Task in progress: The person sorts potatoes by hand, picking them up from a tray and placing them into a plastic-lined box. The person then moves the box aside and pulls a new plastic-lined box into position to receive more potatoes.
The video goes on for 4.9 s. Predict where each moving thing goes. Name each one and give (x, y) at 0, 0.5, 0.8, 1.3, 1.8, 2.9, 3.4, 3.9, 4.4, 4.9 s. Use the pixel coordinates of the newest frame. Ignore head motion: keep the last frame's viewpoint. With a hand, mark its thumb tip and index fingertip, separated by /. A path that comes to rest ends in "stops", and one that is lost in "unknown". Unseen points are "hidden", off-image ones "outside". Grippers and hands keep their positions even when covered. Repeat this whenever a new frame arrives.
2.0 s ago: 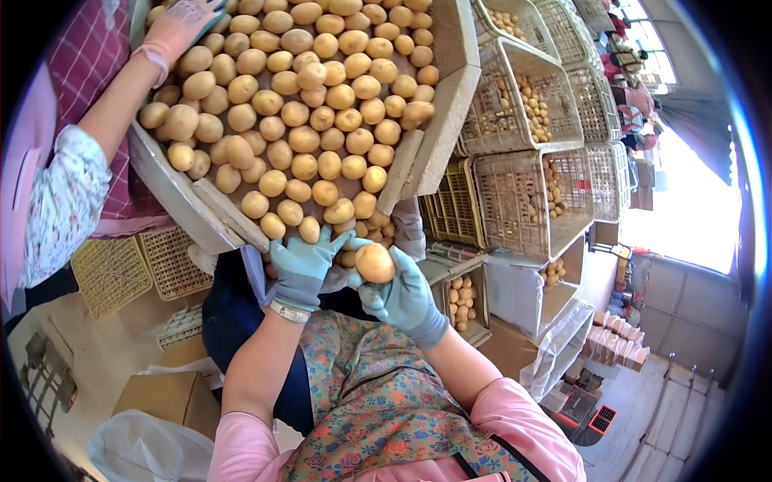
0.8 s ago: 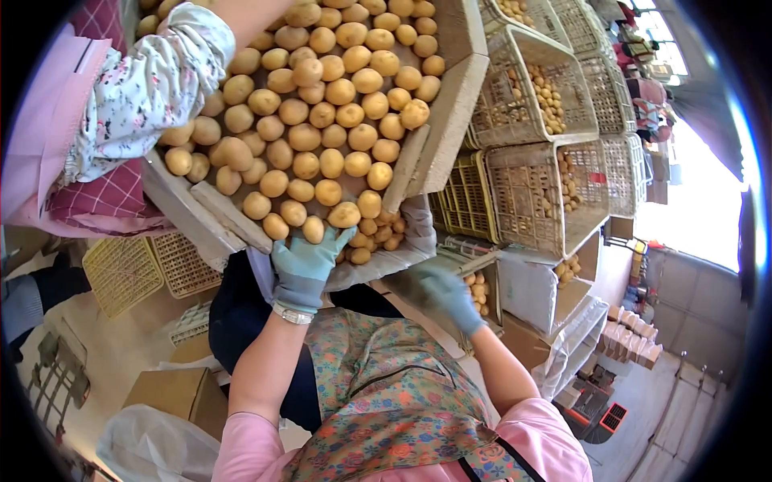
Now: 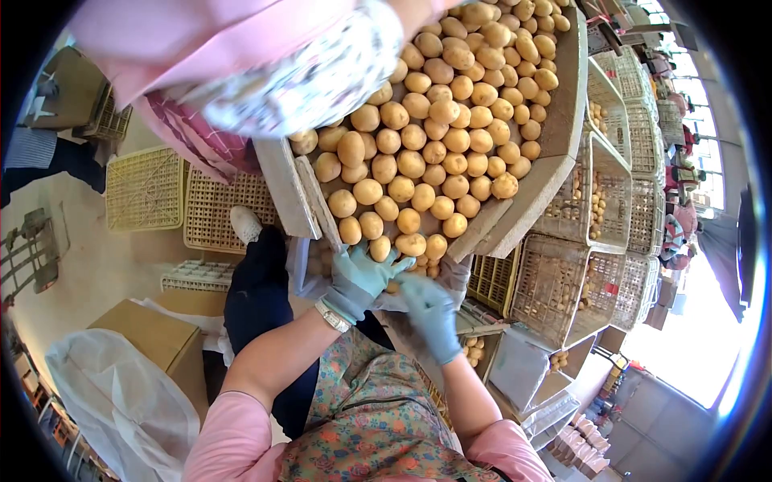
oval yellow potato: (411, 245) (411, 245) (409, 255) (426, 271) hidden hidden hidden hidden hidden hidden
handful of potatoes: hidden hidden hidden hidden hidden hidden hidden (417, 261) (412, 263) (423, 288)
left hand: (357, 240)/(383, 221) (357, 235)/(387, 221) (350, 236)/(374, 222) (343, 244)/(357, 229) (339, 241)/(367, 222) (350, 230)/(380, 215) (350, 230)/(377, 215) (345, 247)/(390, 241) (406, 278)/(404, 237) (365, 246)/(411, 249)
right hand: (403, 290)/(399, 281) (425, 240)/(443, 217) (394, 260)/(419, 242) (433, 248)/(415, 245) (419, 214)/(419, 193) (506, 185)/(510, 174) (487, 202)/(503, 179) (463, 263)/(421, 232) (430, 268)/(402, 235) (464, 276)/(421, 255)

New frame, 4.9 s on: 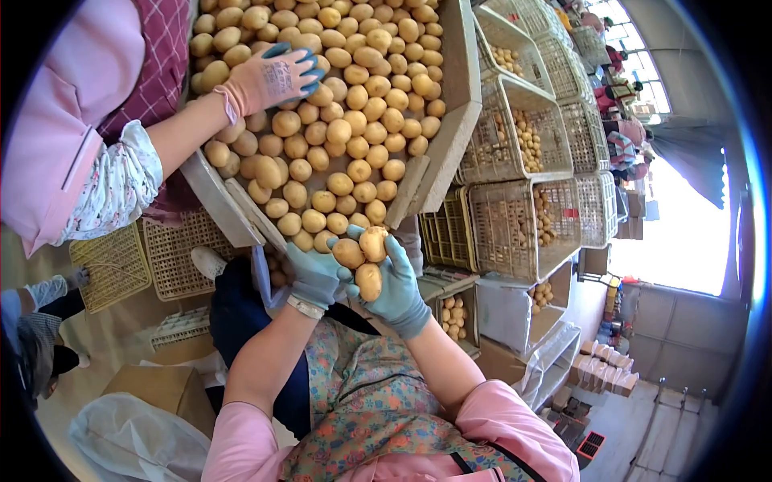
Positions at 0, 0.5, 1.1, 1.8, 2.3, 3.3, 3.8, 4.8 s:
handful of potatoes: (364, 258) (434, 310) (479, 323) (472, 334) (497, 307) (484, 325) (454, 277) (485, 308)
left hand: (304, 238)/(344, 228) (298, 223)/(320, 209) (300, 213)/(323, 204) (297, 212)/(317, 206) (301, 212)/(322, 204) stops
right hand: (397, 236)/(353, 230) (451, 298)/(429, 292) (504, 315)/(477, 300) (485, 330)/(476, 319) (505, 307)/(495, 282) (494, 296)/(464, 297) (449, 290)/(465, 247) (477, 322)/(491, 269)

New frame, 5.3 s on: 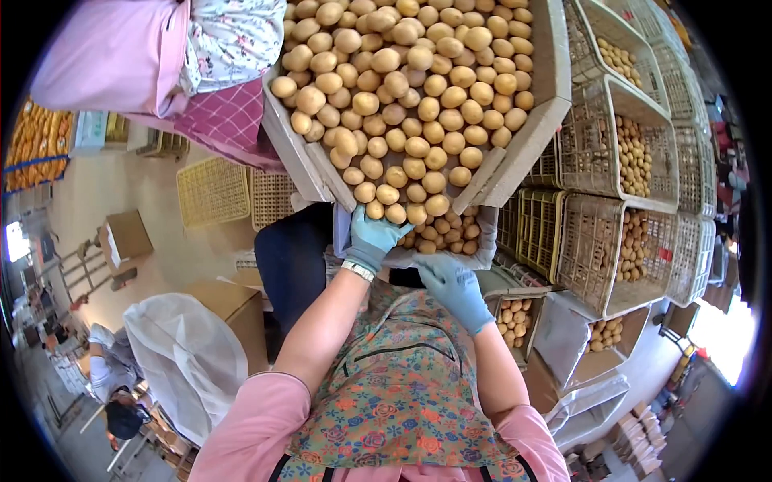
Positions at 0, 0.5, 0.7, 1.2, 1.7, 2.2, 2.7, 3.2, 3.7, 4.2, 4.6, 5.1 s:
round yellow potato: (460, 176) (460, 176) (456, 175) (460, 245) (516, 243) hidden hidden hidden hidden hidden hidden hidden
left hand: (364, 194)/(390, 181) (368, 195)/(402, 186) (372, 192)/(398, 177) (393, 207)/(399, 186) (395, 199)/(402, 178) (365, 199)/(398, 185) (361, 194)/(391, 182) (360, 197)/(387, 185) (418, 213)/(403, 185) (368, 195)/(394, 184) (363, 197)/(401, 184) (373, 192)/(400, 181)
right hand: (423, 275)/(422, 255) (432, 216)/(429, 190) (439, 201)/(434, 187) (432, 255)/(467, 208) (520, 241)/(519, 244) (400, 236)/(395, 221) (465, 191)/(460, 170) (357, 229)/(355, 214) (373, 213)/(372, 192) (429, 182)/(437, 148) (424, 216)/(404, 194) (411, 188)/(407, 170)

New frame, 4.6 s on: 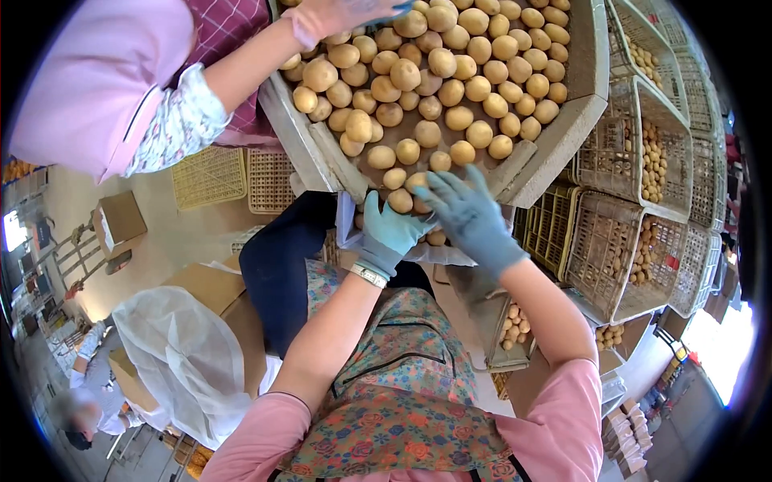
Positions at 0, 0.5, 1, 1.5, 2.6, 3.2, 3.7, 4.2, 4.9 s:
cardboard box with white plastic liner: (191, 343) (191, 343) (191, 343) (191, 343) (191, 343) (191, 343) (191, 343) (202, 367) (229, 409)
left hand: (374, 186)/(418, 173) (386, 181)/(416, 169) (396, 174)/(422, 174) (387, 170)/(418, 179) (406, 207)/(435, 187) (378, 185)/(417, 175) (289, 412)/(276, 394) (233, 413)/(219, 412) (269, 468)/(259, 460)
right hand: (442, 212)/(422, 185) (429, 178)/(426, 158) (506, 304)/(513, 289) (356, 231)/(361, 207) (366, 274)/(360, 250) (395, 185)/(367, 168) stops

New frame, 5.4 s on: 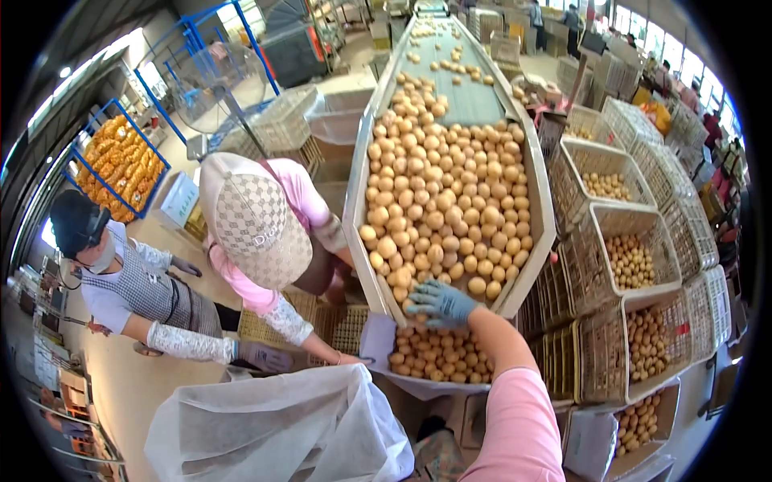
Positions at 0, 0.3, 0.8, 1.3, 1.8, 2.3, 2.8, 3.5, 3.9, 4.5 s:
cardboard box with white plastic liner: (305, 423) (336, 406) (383, 379) (413, 365) (427, 357) (427, 357) (442, 365) stops

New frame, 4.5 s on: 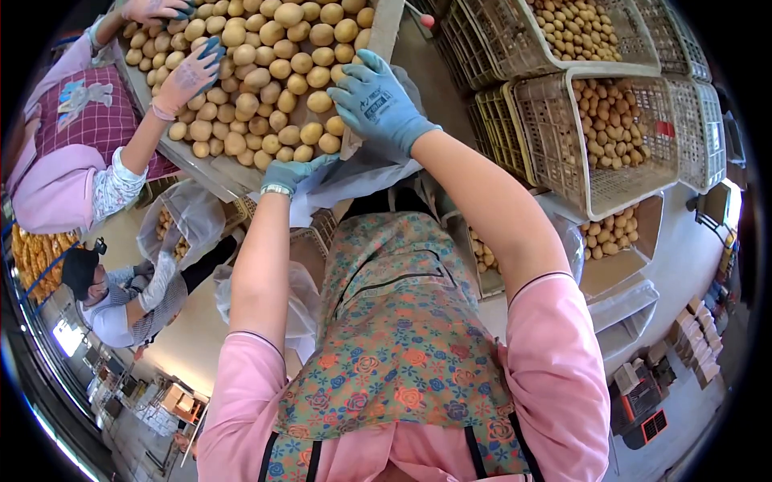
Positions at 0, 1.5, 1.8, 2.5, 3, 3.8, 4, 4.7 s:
small yellow potato: hidden hidden hidden hidden hidden (464, 229) (425, 228) hidden
left hand: (312, 128)/(319, 125) (270, 170)/(297, 142) (268, 168)/(299, 141) (277, 169)/(303, 146) (270, 167)/(311, 141) (274, 164)/(321, 147) (269, 163)/(312, 144) (268, 166)/(298, 139)
right hand: (342, 107)/(344, 99) (358, 134)/(356, 113) (362, 197)/(358, 190) (307, 178)/(296, 159) (575, 219)/(581, 210) (485, 221)/(465, 210) (425, 239)/(435, 202) (366, 203)/(350, 189)

